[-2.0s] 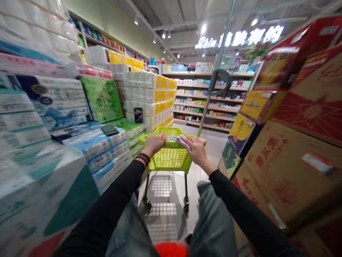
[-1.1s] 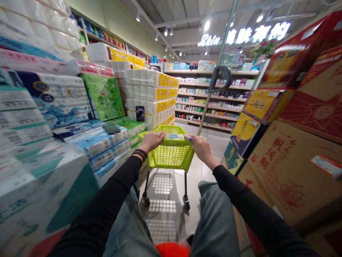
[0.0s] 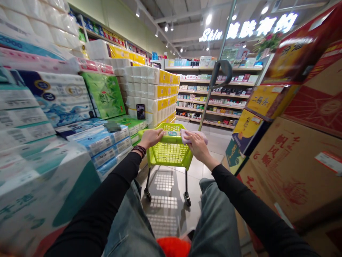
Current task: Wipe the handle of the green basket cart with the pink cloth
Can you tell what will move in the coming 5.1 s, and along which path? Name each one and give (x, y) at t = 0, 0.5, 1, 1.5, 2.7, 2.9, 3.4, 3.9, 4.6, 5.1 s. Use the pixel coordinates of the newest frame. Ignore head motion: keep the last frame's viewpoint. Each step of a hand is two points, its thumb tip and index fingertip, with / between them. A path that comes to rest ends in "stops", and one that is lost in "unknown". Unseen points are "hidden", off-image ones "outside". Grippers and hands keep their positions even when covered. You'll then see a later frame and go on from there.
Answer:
pink cloth: (186, 136) (195, 134) (195, 137) (190, 137) (186, 134) (186, 134) (187, 135) (186, 132) stops
left hand: (164, 132)/(162, 133) (164, 131)/(161, 130) (164, 131)/(162, 130) (166, 130)/(163, 130) (165, 130)/(163, 129) (165, 130)/(163, 129) stops
right hand: (186, 142)/(182, 139) (189, 138)/(187, 132) (192, 144)/(186, 139) (191, 143)/(188, 143) (187, 137)/(186, 137) (187, 138)/(186, 137) (191, 136)/(188, 132) (188, 132)/(187, 131) (182, 134)/(181, 130) (184, 135)/(183, 131)

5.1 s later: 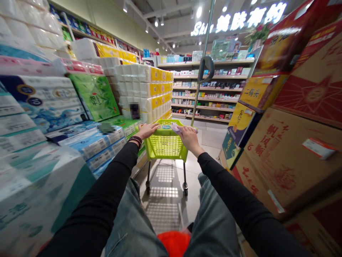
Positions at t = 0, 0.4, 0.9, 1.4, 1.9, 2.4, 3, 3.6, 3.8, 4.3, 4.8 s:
right hand: (178, 131)/(177, 128) (177, 133)/(175, 128) (184, 134)/(180, 128) (183, 133)/(179, 128) (184, 132)/(178, 127) (183, 133)/(176, 128) (177, 135)/(169, 131) (181, 136)/(174, 135) (182, 136)/(176, 135) (184, 134)/(178, 135) (186, 133)/(180, 133)

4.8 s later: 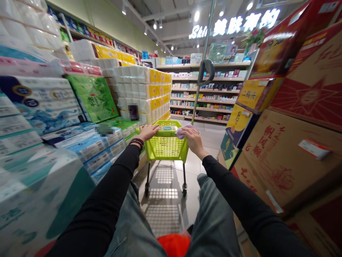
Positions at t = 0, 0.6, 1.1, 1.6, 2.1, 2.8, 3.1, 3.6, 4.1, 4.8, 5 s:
pink cloth: (181, 133) (179, 133) (178, 132) (180, 133) (179, 132) (178, 129) (175, 128) (175, 131) (176, 132) (185, 134) (179, 133)
right hand: (185, 135)/(179, 135) (183, 135)/(177, 138) (182, 136)/(176, 139) (184, 137)/(178, 140) (183, 136)/(177, 139) (184, 130)/(179, 127) (182, 132)/(176, 128) (183, 136)/(175, 131) (183, 136)/(176, 131) (187, 139)/(182, 140) (182, 139)/(176, 141)

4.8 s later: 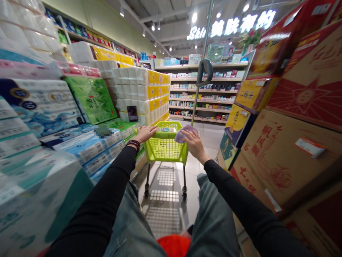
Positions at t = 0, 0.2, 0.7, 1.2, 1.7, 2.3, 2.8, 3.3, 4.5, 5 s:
pink cloth: (183, 134) (178, 134) (179, 134) (184, 135) (175, 130) (181, 131) (180, 131) (179, 133) (183, 134) (175, 131)
left hand: (156, 129)/(157, 127) (156, 129)/(157, 127) (156, 129)/(157, 127) (155, 129)/(156, 127) (169, 134)/(168, 127) stops
right hand: (186, 140)/(180, 141) (181, 140)/(175, 141) (182, 140)/(177, 142) (189, 136)/(183, 136) (183, 133)/(177, 129) (187, 134)/(181, 130) (186, 136)/(179, 131) (182, 140)/(176, 139) (187, 138)/(182, 139) (181, 135)/(176, 131)

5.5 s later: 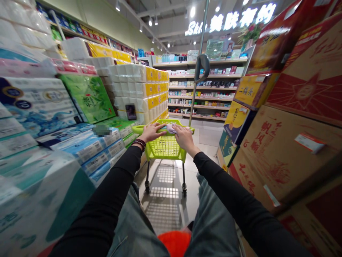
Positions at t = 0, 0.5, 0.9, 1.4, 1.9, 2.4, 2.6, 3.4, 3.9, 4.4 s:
pink cloth: (172, 129) (177, 129) (181, 130) (181, 130) (178, 131) (177, 131) (182, 132) (185, 133) (176, 130) (172, 129)
right hand: (176, 133)/(171, 127) (180, 131)/(178, 130) (186, 132)/(182, 130) (186, 133)/(180, 129) (180, 138)/(173, 137) (178, 138)/(173, 139) (184, 138)/(180, 139) (190, 136)/(184, 137) (183, 134)/(176, 130) (177, 133)/(172, 128)

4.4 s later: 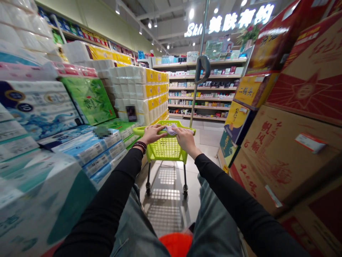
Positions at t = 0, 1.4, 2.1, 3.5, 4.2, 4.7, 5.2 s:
pink cloth: (172, 130) (186, 130) (187, 134) (188, 134) (179, 133) (179, 129) (181, 129)
right hand: (178, 134)/(172, 129) (191, 134)/(186, 129) (192, 140)/(184, 137) (195, 137)/(189, 140) (185, 135)/(177, 132) (185, 132)/(180, 128) (186, 131)/(182, 129)

